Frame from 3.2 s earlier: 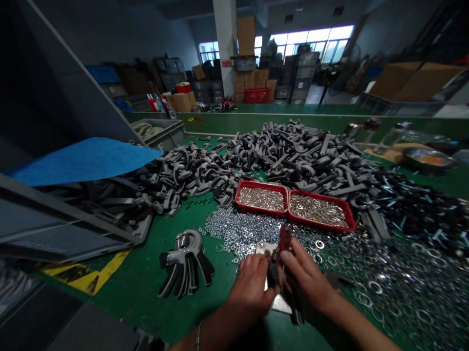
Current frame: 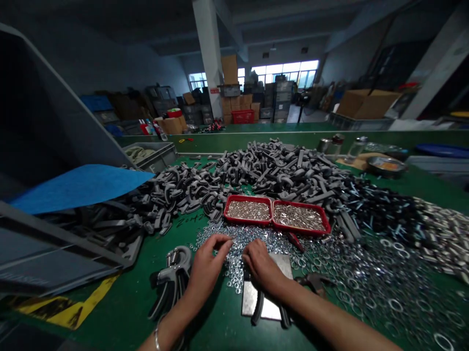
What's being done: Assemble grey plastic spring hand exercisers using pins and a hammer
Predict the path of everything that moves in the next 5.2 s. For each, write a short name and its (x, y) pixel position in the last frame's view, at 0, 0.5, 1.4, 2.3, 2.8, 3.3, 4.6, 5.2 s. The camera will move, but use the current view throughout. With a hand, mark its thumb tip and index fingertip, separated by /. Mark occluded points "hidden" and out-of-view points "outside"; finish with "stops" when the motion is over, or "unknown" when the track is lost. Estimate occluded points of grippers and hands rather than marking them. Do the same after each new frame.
grey spring hand exerciser: (268, 294) (267, 276) (270, 287) stops
claw hammer with wooden handle: (317, 290) (317, 290) (317, 290) (317, 290) (317, 290) (317, 288) (297, 290) (311, 289)
left hand: (230, 242)/(231, 242) (251, 272)/(257, 274) (252, 278)/(256, 282) (258, 280)/(261, 285) (266, 282)/(266, 287) (269, 281)/(268, 285) (246, 218)/(249, 219) (247, 206)/(245, 201)
right hand: (245, 251)/(245, 256) (277, 263)/(274, 268) (272, 240)/(268, 241) (273, 287)/(270, 289) (272, 288)/(270, 290) (310, 298)/(300, 290) (312, 321)/(306, 321) unknown

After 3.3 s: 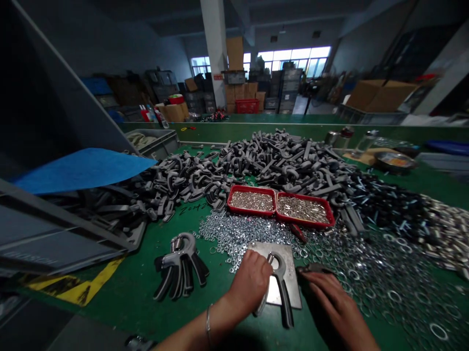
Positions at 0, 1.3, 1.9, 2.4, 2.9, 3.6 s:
claw hammer with wooden handle: (320, 278) (300, 279) (314, 278) (324, 277) (327, 281) (313, 267)
left hand: (271, 270)/(270, 273) (249, 209)/(252, 210) (250, 197)/(248, 192) (266, 237)/(267, 239) (271, 249)/(271, 254) (266, 256)/(270, 248)
right hand: (312, 287)/(302, 279) (314, 308)/(307, 308) unknown

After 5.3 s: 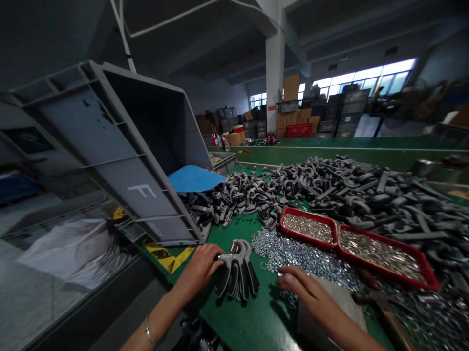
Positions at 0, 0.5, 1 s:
stack of grey hand exercisers: (240, 268) (231, 264) (247, 294)
left hand: (223, 261)/(225, 256) (234, 268)/(239, 267) (267, 348)/(260, 294)
right hand: (291, 276)/(282, 272) (235, 264)/(235, 258) (256, 245)/(241, 260)

